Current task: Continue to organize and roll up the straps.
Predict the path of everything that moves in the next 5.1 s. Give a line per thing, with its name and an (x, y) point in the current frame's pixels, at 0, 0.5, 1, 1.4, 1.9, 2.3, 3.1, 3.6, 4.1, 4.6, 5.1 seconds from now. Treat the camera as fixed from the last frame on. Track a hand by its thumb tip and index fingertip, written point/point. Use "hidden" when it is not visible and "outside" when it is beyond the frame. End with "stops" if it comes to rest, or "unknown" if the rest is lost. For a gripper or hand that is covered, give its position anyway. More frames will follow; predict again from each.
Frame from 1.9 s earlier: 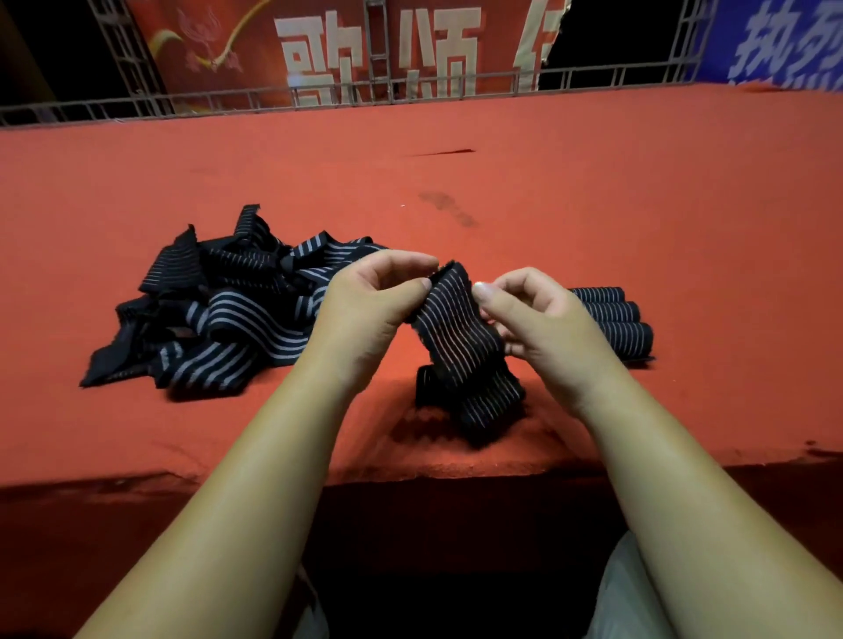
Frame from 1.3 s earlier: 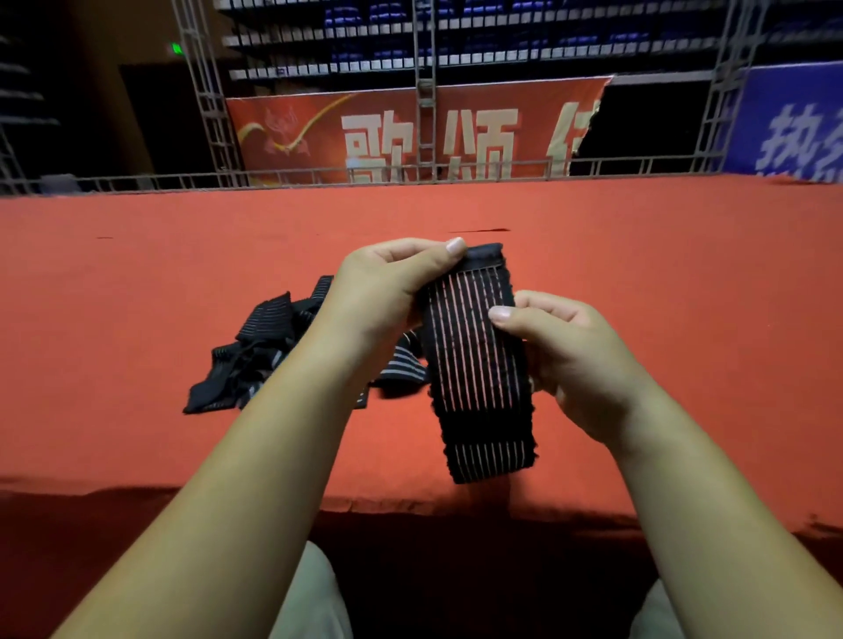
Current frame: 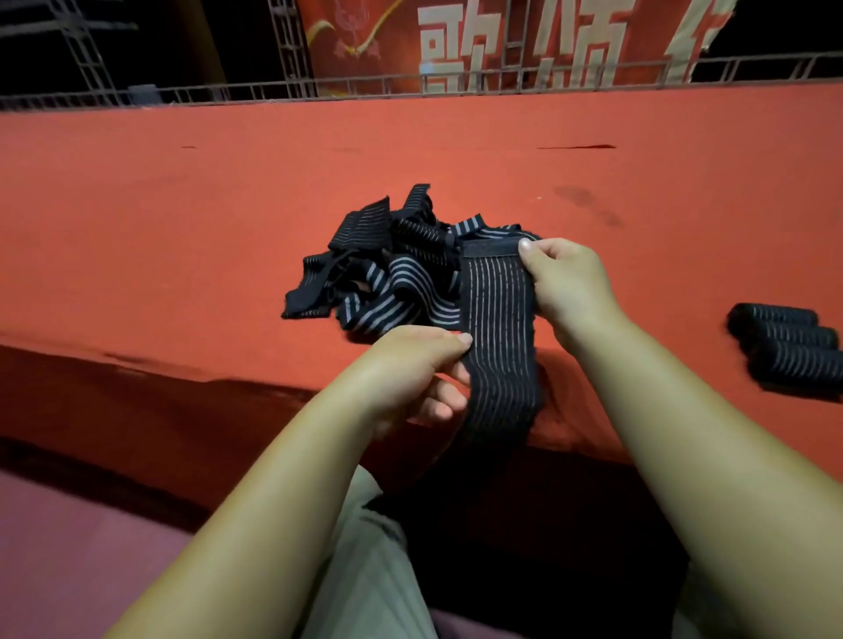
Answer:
black strap with thin white stripes: (501, 362) (467, 339) (464, 340) (463, 348) (467, 381) (438, 339) (549, 271) (622, 315) (635, 336) (679, 376) (708, 368)
black strap with thin white stripes: (364, 229) (364, 229) (391, 221) (365, 210) (397, 200) (358, 160) (533, 144) (594, 211) (606, 232) (680, 318) (710, 302)
left hand: (468, 338)/(465, 367) (374, 246)/(389, 242) (373, 211)/(364, 222) (338, 202)/(351, 183) (379, 195)/(384, 181) (341, 145)/(353, 111) (482, 176)/(504, 133) (496, 249)/(514, 224) (512, 285)/(498, 212) (495, 250)/(468, 219) (647, 317)/(643, 310)
right hand: (520, 244)/(513, 261) (488, 246)/(480, 245) (479, 240)/(472, 248) (478, 237)/(471, 250) (413, 284)/(409, 286) (408, 228)/(402, 235) (639, 116)/(626, 97) (719, 186)/(698, 201) (769, 242)/(795, 252) (794, 279)/(768, 299) (842, 265)/(829, 270)

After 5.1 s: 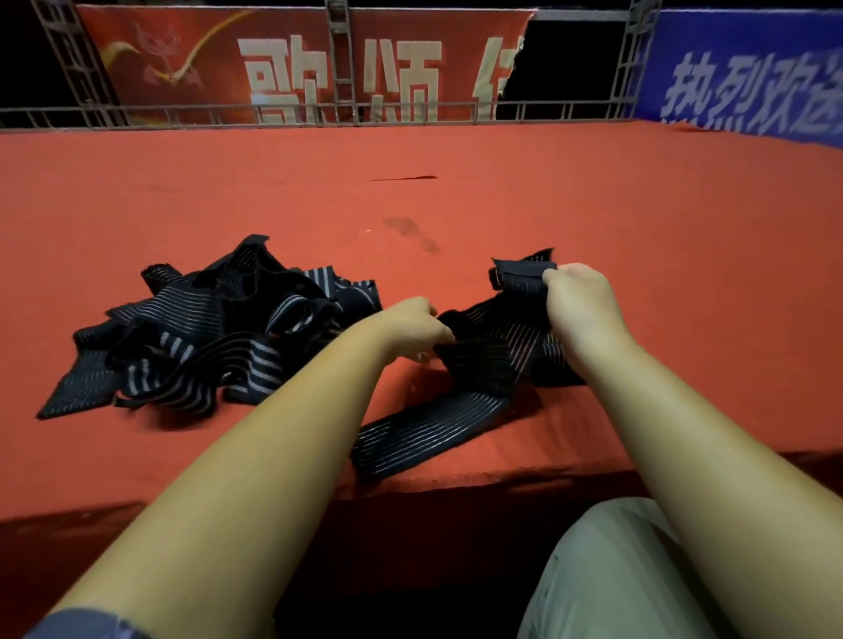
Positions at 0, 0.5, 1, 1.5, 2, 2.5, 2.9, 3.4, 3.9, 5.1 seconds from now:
black strap with thin white stripes: (485, 382) (476, 360) (468, 332) (462, 306) (444, 307) (510, 368) (384, 326) (397, 322) (386, 315) (369, 336)
black strap with thin white stripes: (479, 324) (438, 324) (411, 302) (380, 248) (340, 137) (291, 255) (320, 305) (345, 333) (369, 316) (369, 336)
left hand: (442, 343)/(443, 334) (367, 354)/(386, 346) (327, 337)/(327, 337) (264, 129)/(268, 126) (309, 3)/outside (272, 80)/(279, 62) (297, 109)/(310, 105) (303, 34)/(342, 47) outside (335, 140)/(340, 156)
right hand: (552, 284)/(542, 290) (550, 248)/(548, 270) (554, 198)/(562, 222) (512, 147)/(503, 169) (459, 114)/(441, 137) (441, 173)/(432, 192) (398, 126)/(380, 143) (420, 69)/(396, 98) (419, 23)/(390, 55) (400, 158)/(394, 203)

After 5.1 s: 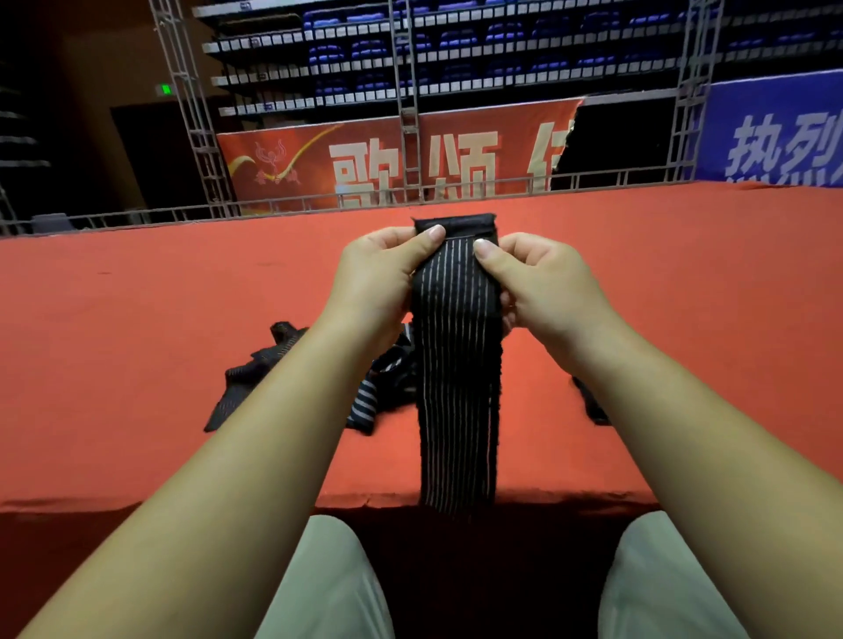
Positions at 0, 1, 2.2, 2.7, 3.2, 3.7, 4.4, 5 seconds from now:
black strap with thin white stripes: (458, 362) (517, 380) (496, 423) (491, 432) (494, 444) stops
black strap with thin white stripes: (458, 362) (513, 380) (496, 423) (491, 428) (494, 440) stops
left hand: (440, 238)/(441, 246) (495, 413)/(502, 413) (467, 415)/(454, 433) (458, 341)/(463, 337) (464, 364)/(467, 355) (468, 374)/(469, 364) (468, 363)/(471, 360) (468, 372)/(469, 361)
right hand: (481, 247)/(477, 274) (545, 285)/(536, 293) (514, 337)/(505, 338) (489, 355)/(484, 358) (493, 369)/(485, 367) (491, 362)/(484, 366) (499, 368)/(493, 361) (497, 372)/(494, 367)

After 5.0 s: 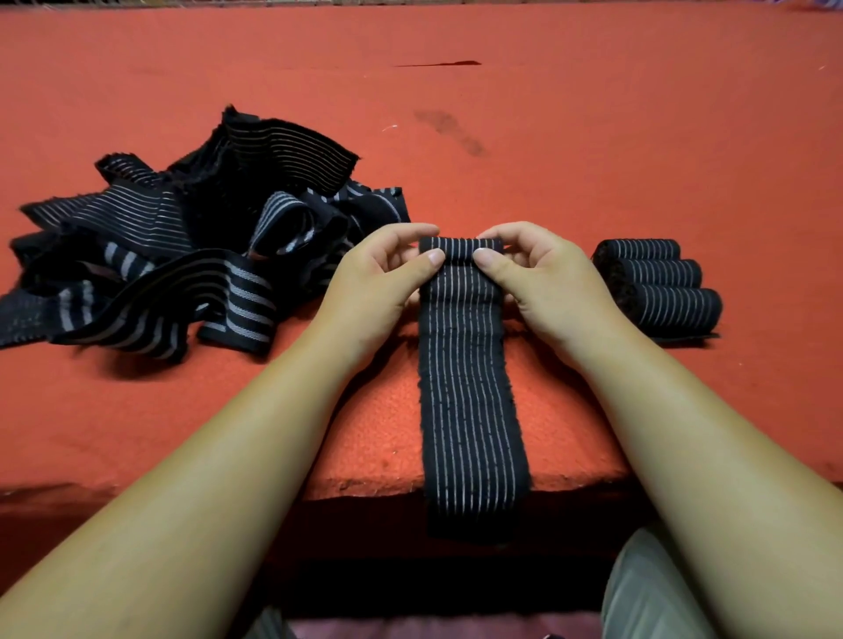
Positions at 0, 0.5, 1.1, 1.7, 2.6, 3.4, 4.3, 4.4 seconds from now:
black strap with thin white stripes: (466, 375) (470, 376) (467, 378) (468, 377) (470, 369) (457, 356) (456, 349) (460, 348)
black strap with thin white stripes: (466, 362) (470, 363) (467, 365) (469, 364) (471, 353) (457, 343) (457, 336) (460, 335)
left hand: (434, 257)/(437, 237) (441, 258)/(447, 246) (436, 261)/(435, 247) (430, 248)/(435, 254) (432, 260)/(435, 262) (422, 253)/(420, 239) (420, 247)/(423, 243) (421, 250)/(428, 248)
right hand: (485, 258)/(479, 250) (483, 243)/(472, 246) (480, 260)/(476, 254) (482, 262)/(474, 240) (488, 259)/(483, 220) (479, 267)/(482, 226) (486, 251)/(484, 235) (489, 254)/(488, 233)

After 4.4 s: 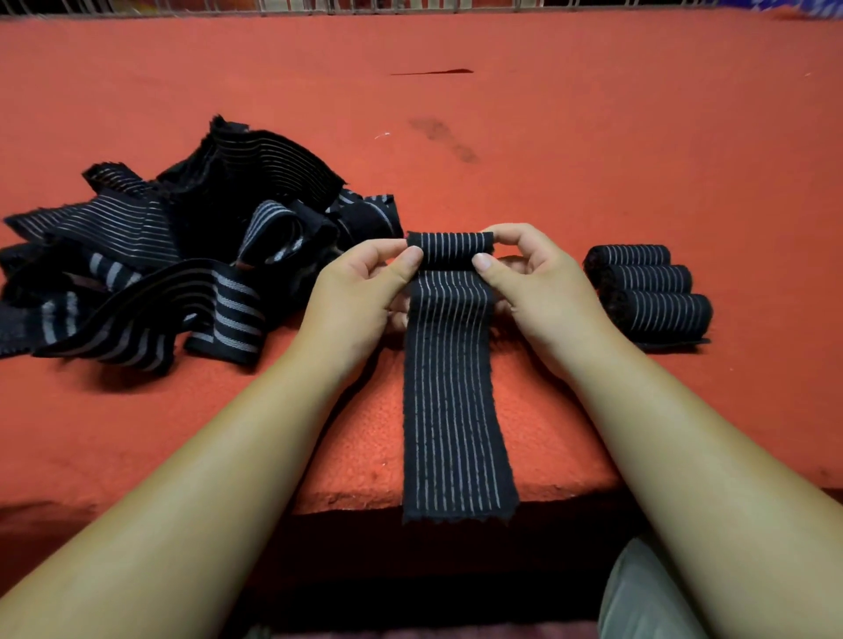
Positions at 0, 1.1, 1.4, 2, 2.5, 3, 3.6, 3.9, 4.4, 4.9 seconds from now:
black strap with thin white stripes: (450, 356) (449, 339) (453, 339) (453, 327) (453, 316) (450, 300) (450, 289) (456, 286) (453, 284) (453, 278)
black strap with thin white stripes: (450, 343) (450, 326) (453, 326) (454, 314) (453, 305) (450, 294) (450, 282) (456, 279) (454, 278) (453, 272)
left hand: (410, 257)/(418, 255) (421, 260)/(420, 249) (422, 268)/(424, 257) (422, 262)/(427, 253) (420, 266)/(419, 249) (420, 271)/(420, 246) (420, 272)/(421, 244) (424, 263)/(428, 255) (422, 266)/(427, 252) (421, 278)/(418, 243)
right hand: (478, 261)/(477, 240) (472, 265)/(464, 233) (472, 258)/(462, 246) (483, 244)/(461, 251) (476, 259)/(459, 260) (472, 260)/(465, 238) (471, 253)/(464, 236) (472, 256)/(466, 232) (473, 257)/(466, 237) (475, 252)/(468, 230)

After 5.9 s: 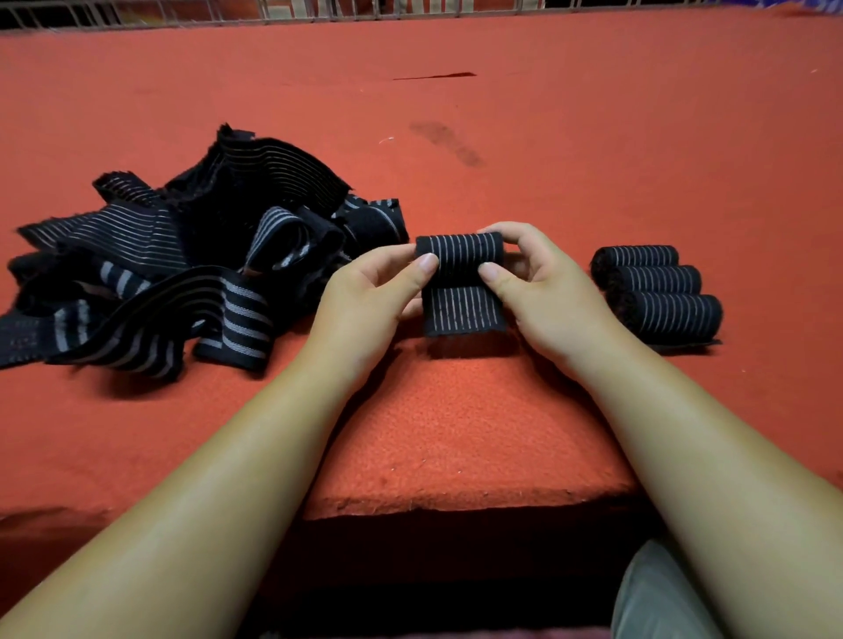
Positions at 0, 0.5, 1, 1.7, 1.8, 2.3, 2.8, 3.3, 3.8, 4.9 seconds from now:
black strap with thin white stripes: (461, 274) (461, 266) (478, 278) (637, 289) (650, 306) (661, 344) (650, 347) (672, 349) stops
black strap with thin white stripes: (461, 269) (461, 262) (478, 278) (637, 289) (650, 306) (661, 344) (650, 347) (672, 349) stops
black strap with thin white stripes: (288, 171) (288, 171) (288, 171) (288, 171) (288, 171) (288, 171) (288, 171) (288, 171) (288, 171) (291, 146)
left hand: (427, 264)/(432, 252) (432, 276)/(424, 245) (461, 298)/(458, 272) (634, 319)/(633, 259) (648, 334)/(645, 283) (663, 371)/(651, 329) (638, 372)/(634, 330) (435, 335)/(451, 319) (204, 305)/(214, 284) (207, 229)/(205, 192)
right hand: (480, 267)/(475, 235) (486, 242)/(471, 239) (516, 272)/(511, 229) (710, 293)/(703, 268) (723, 312)/(713, 284) (717, 354)/(720, 337) (718, 332)/(731, 314) (546, 273)/(534, 274) (378, 305)/(370, 310) (363, 162)/(347, 137)

